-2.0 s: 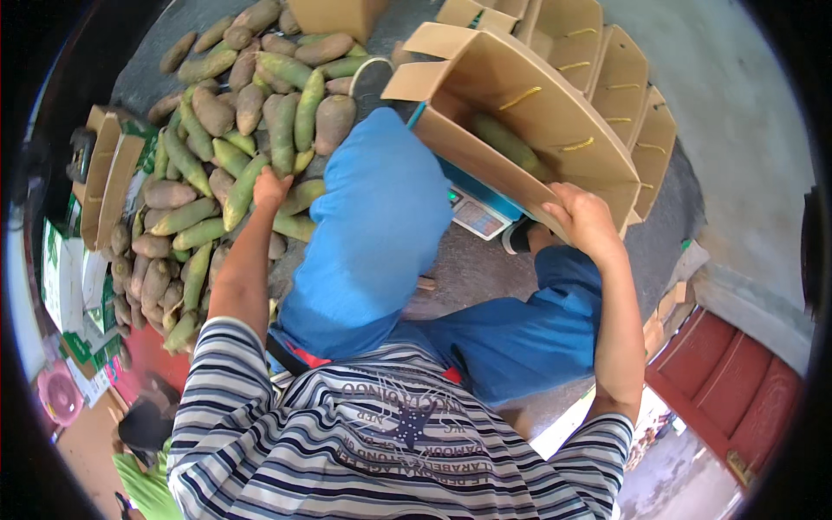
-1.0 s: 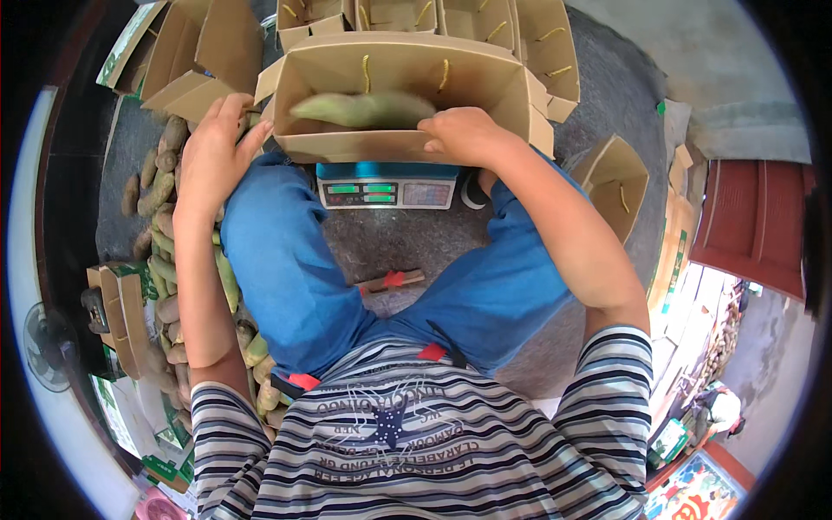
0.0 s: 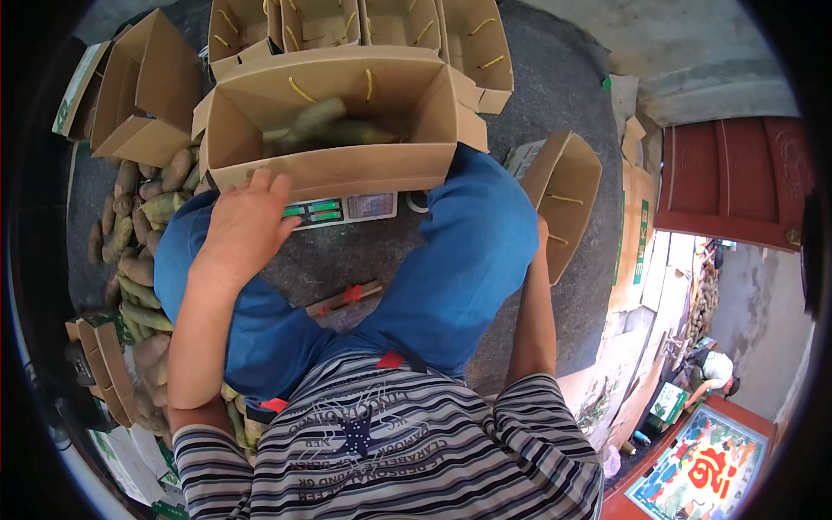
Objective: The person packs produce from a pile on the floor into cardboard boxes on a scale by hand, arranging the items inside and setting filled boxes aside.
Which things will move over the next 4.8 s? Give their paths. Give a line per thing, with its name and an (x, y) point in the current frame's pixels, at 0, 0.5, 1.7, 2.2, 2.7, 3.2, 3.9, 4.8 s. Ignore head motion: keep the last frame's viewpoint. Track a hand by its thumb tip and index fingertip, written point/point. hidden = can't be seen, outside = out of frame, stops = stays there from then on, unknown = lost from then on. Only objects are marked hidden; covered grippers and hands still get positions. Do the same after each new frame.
cardboard box with open flaps: (335, 123) (332, 120) (314, 110) (330, 104) (325, 118) (317, 120) (321, 114) (324, 115)
cardboard box with yellow handles: (559, 201) (549, 97) (509, 79) stops
green radish: hidden hidden (197, 297) (202, 295) (169, 178) (341, 137) (341, 137) hidden
green radish: (225, 293) (225, 293) (225, 293) (225, 293) (225, 293) (225, 293) (243, 295) (319, 114)
left hand: (287, 224)/(278, 184) (285, 229)/(277, 190) (198, 301)/(175, 301) (217, 321)/(204, 330) (169, 237)/(143, 219) (211, 252)/(194, 246) (252, 300)/(244, 292) (188, 213)/(175, 210)
right hand: (515, 211)/(531, 211) (528, 120)/(538, 116) (390, 153)/(377, 124) (391, 149)/(385, 130) (381, 158)/(376, 139) (382, 154)/(379, 137) (386, 156)/(384, 139) (376, 151)/(375, 137)

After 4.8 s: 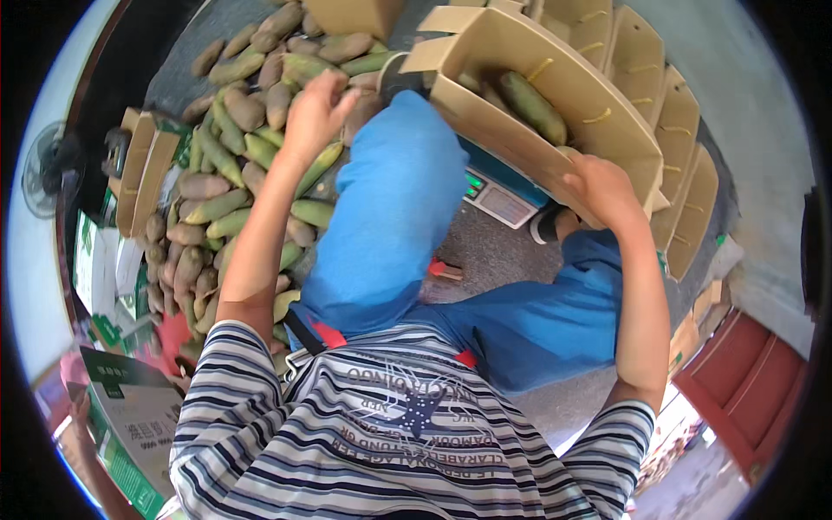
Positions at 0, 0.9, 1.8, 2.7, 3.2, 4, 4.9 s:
cardboard box with open flaps: (546, 114) (537, 107) (532, 107) (534, 102) (542, 114) stops
green radish: (312, 212) (336, 181) (531, 131) stops
green radish with yellow tip: (318, 168) (318, 168) (318, 168) (336, 179) (316, 85) (524, 106) (524, 106)
plump brown radish: (363, 114) (363, 114) (363, 114) (363, 114) (363, 114) (363, 114) (353, 101)
left hand: (356, 95)/(342, 83) (337, 205)/(327, 181) (353, 74)/(338, 53) (339, 205)/(314, 199) (322, 121)/(317, 112) (360, 67)/(351, 53) (375, 135)/(354, 107)

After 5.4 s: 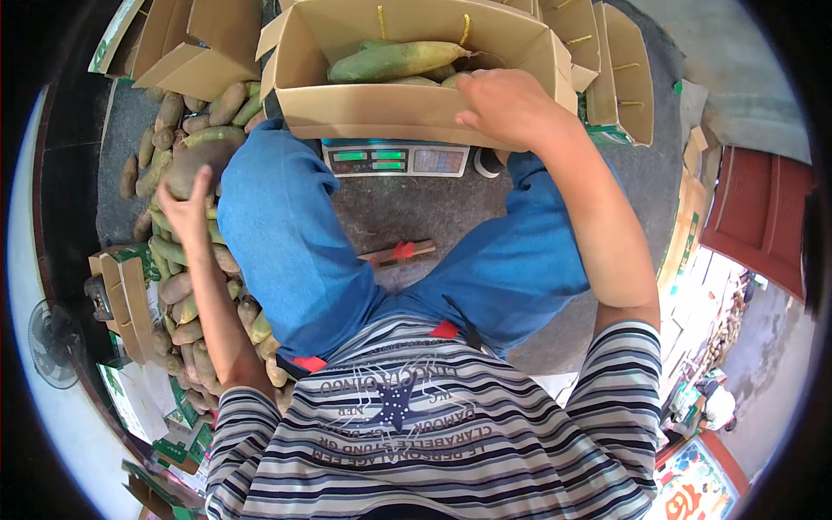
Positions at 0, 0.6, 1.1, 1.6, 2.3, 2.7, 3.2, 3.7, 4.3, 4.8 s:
cardboard box with open flaps: (416, 71) (425, 63) (419, 77) (417, 78) (413, 67) (427, 57) (430, 61) (567, 176) (585, 344) (621, 338)
green radish with yellow tip: (397, 61) (397, 61) (428, 67) (419, 67) (427, 69) (427, 69) (427, 69) (427, 69) (427, 69) hidden
plump brown radish: (198, 164) (472, 66) (469, 75) (476, 76) (484, 79) stops
left hand: (202, 169)/(169, 173) (420, 80)/(410, 33) (360, 121)/(361, 85) (361, 110)/(358, 78) (363, 107)/(368, 82) (361, 112)/(368, 86) (357, 108)/(361, 88) (479, 178)/(484, 176) (482, 157)/(509, 141) (420, 126)/(431, 100)
right hand: (461, 117)/(472, 94) (459, 106)/(455, 104) (489, 85)/(491, 75) (461, 75)/(468, 67) outside (451, 65)/(456, 110) (450, 26)/(461, 15) (578, 193)/(585, 193) (571, 367)/(566, 375) (637, 234)/(645, 228)

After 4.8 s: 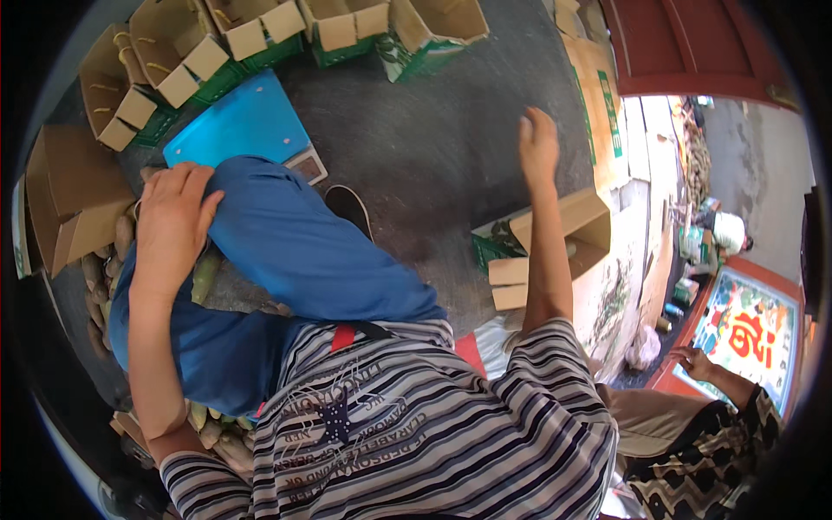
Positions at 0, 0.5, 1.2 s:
cardboard box with yellow handles: (433, 31) (427, 5) (442, 130)
left hand: (207, 196)/(201, 169) (216, 229)/(204, 199) (223, 232)/(209, 206)
right hand: (524, 123)/(531, 112) (414, 60)/(430, 54) (439, 152)/(450, 145)

